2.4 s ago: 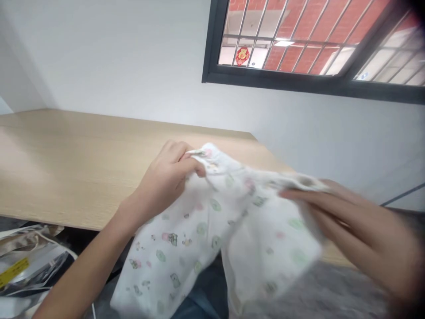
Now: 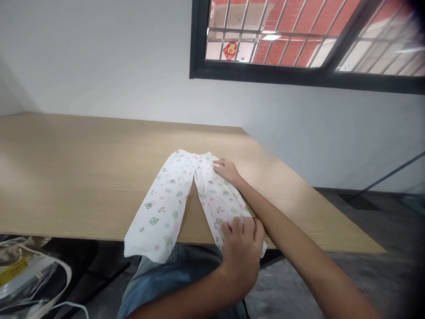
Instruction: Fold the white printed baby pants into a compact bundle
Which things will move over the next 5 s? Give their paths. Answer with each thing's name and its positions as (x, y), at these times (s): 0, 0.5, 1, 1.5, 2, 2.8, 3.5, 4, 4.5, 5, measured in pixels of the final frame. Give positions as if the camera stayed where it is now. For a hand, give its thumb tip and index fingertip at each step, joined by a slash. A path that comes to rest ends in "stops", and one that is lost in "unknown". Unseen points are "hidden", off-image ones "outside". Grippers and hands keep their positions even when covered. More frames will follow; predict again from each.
white printed baby pants: (197, 193) (186, 192) (168, 203) (192, 206) (187, 207) (189, 200) (192, 193) (193, 204) (188, 206) (192, 219)
left hand: (258, 237)/(256, 222) (224, 237)/(234, 218) (144, 239)/(153, 227) (196, 207)/(199, 193) (151, 237)/(180, 221) unknown

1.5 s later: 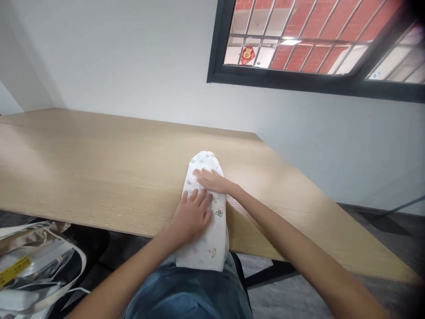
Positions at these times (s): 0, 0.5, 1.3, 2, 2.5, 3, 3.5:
white printed baby pants: (205, 210) (202, 210) (205, 204) (209, 197) (204, 207) (203, 209) (208, 223)
left hand: (210, 211)/(213, 197) (165, 236)/(195, 224) unknown
right hand: (197, 176)/(192, 173) (204, 219)/(197, 210) unknown

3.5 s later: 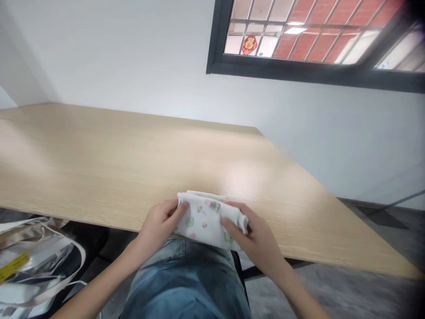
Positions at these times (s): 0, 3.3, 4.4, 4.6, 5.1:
white printed baby pants: (206, 219) (223, 200) (203, 195) stops
right hand: (226, 220)/(222, 209) (303, 186)/(281, 183) (187, 181)/(176, 178) (183, 166)/(177, 161) (225, 174)/(218, 173)

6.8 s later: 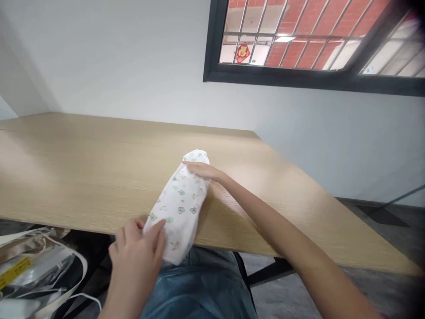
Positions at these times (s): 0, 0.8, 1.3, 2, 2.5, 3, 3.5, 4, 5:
white printed baby pants: (181, 205) (207, 211) (206, 212) (212, 215) (211, 205) (211, 212) (208, 235) (214, 217) (215, 218)
left hand: (158, 235)/(161, 225) (195, 275)/(209, 244) (181, 239)/(198, 237) (206, 174)/(203, 179) (227, 215)/(239, 213) (224, 176)/(227, 172) (183, 273)/(202, 235) (196, 200)/(193, 193) (206, 200)/(202, 211)
right hand: (187, 168)/(181, 165) (197, 173)/(195, 171) (228, 253)/(210, 231) (224, 181)/(223, 183) (193, 256)/(192, 234) (216, 262)/(201, 256) (237, 286)/(215, 249) (234, 205)/(231, 196) (228, 228)/(222, 226)

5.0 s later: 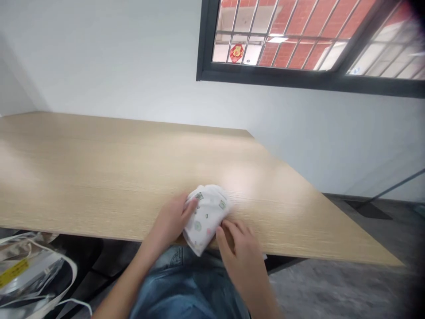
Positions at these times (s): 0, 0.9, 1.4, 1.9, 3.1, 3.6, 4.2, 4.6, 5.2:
white printed baby pants: (206, 216) (257, 243) (335, 285) (208, 213) (197, 207) (197, 201) (200, 199) stops

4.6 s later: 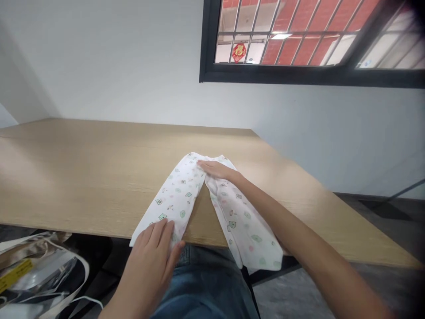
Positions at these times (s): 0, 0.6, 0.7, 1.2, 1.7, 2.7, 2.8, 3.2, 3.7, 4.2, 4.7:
white printed baby pants: (207, 197) (207, 196) (207, 196) (208, 197) (172, 203) (203, 208) (202, 208) (204, 206) (199, 239) (198, 205) (202, 212)
left hand: (184, 244)/(182, 224) (292, 280)/(273, 240) (277, 263)/(273, 245) (272, 255)/(277, 253) (141, 234)/(145, 222) (201, 271)/(207, 236) (174, 260)/(200, 236) (177, 237)/(197, 236) (184, 270)/(189, 256) (198, 186)/(203, 178) (213, 171)/(218, 167)
right hand: (200, 164)/(196, 162) (222, 171)/(215, 167) (225, 170)/(218, 166) (231, 167)/(241, 171) (180, 158)/(178, 163) (196, 167)/(194, 163) (196, 181)/(194, 180) (215, 263)/(195, 232) unknown

